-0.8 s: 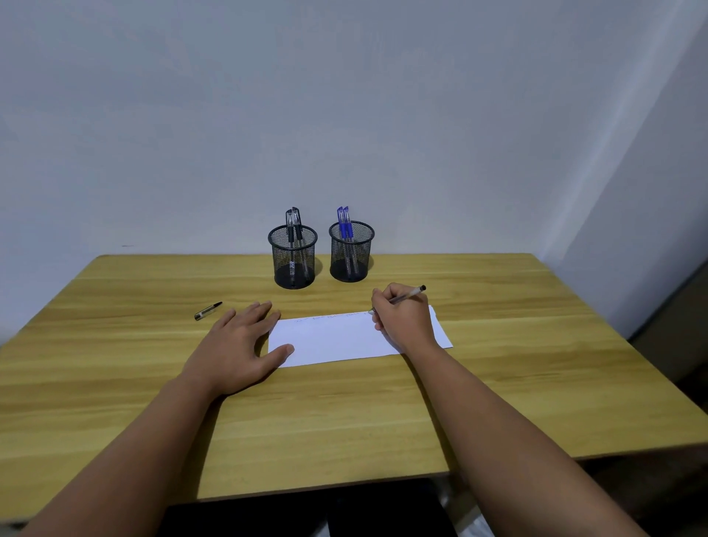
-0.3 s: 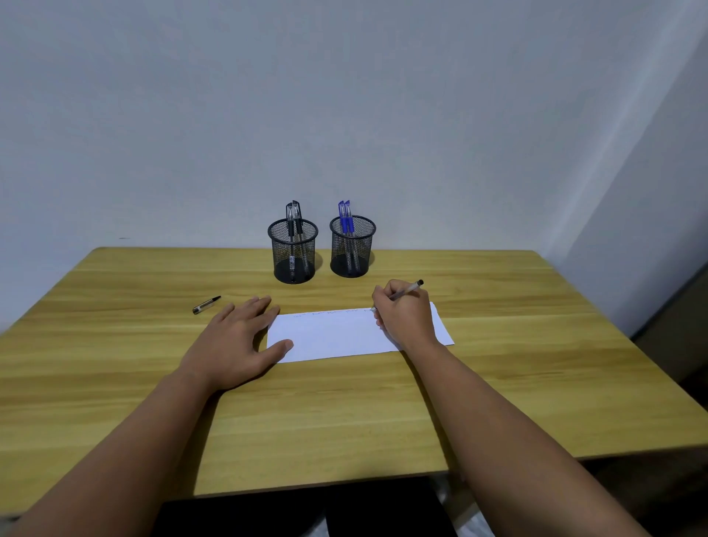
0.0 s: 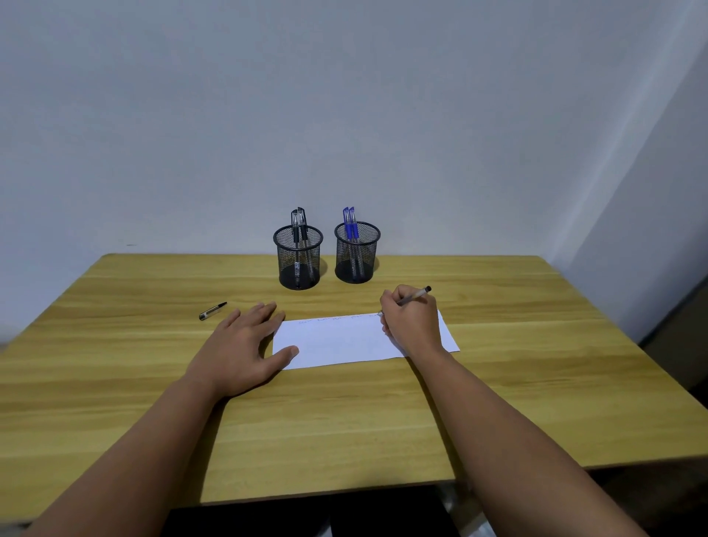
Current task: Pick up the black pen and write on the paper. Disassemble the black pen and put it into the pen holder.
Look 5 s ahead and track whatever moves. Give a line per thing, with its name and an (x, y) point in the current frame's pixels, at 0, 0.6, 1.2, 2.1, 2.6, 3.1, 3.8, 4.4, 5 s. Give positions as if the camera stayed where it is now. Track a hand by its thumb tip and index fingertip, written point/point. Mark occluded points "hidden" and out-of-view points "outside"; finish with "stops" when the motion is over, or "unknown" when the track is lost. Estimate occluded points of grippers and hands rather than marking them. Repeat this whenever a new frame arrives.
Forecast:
black pen: (406, 300) (418, 283) (409, 297) (408, 297) (406, 297) (419, 293) (430, 278) (428, 254) (398, 268)
clear and black pen cap: (212, 310) (212, 310) (212, 310) (212, 310) (212, 310) (212, 310) (212, 310) (217, 306) (244, 290)
left hand: (291, 347)/(282, 310) (292, 346)/(283, 309) (292, 347)/(282, 310) (292, 348)/(283, 309) (292, 347)/(283, 310) (292, 348)/(283, 311) (293, 347)/(283, 309) (226, 308)/(214, 292) (237, 295)/(244, 291)
right hand: (387, 297)/(398, 317) (396, 267)/(391, 291) (380, 298)/(393, 315) (378, 296)/(389, 314) (381, 298)/(393, 315) (396, 293)/(407, 310) (417, 261)/(403, 282) (430, 250)/(422, 250) (397, 275)/(395, 267)

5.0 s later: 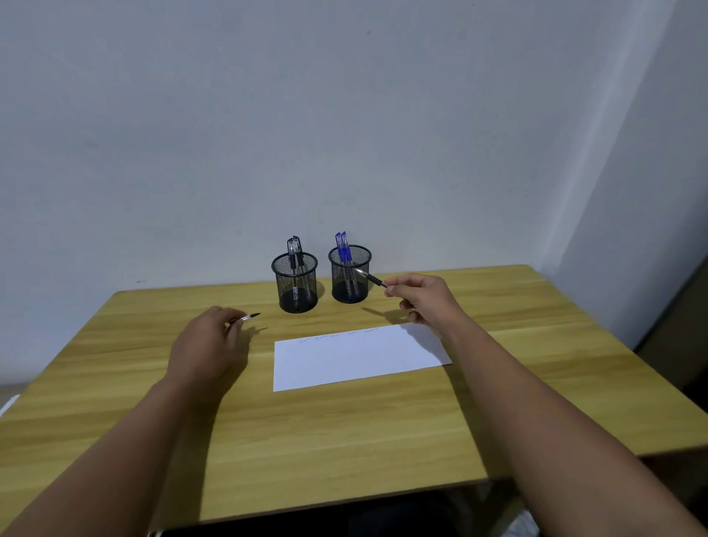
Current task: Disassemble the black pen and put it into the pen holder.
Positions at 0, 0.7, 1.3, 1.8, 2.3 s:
black pen: (388, 287) (347, 307) (348, 300) (363, 236) (304, 241)
clear and black pen cap: (246, 318) (300, 302) (319, 293) (361, 202) (306, 215)
left hand: (239, 322)/(246, 318) (292, 300)/(300, 300) (316, 283)/(317, 293) (299, 289)/(257, 253) (314, 285)/(281, 263)
right hand: (387, 294)/(385, 287) (349, 310)/(345, 304) (347, 304)/(345, 299) (361, 246)/(365, 234) (304, 242)/(311, 241)

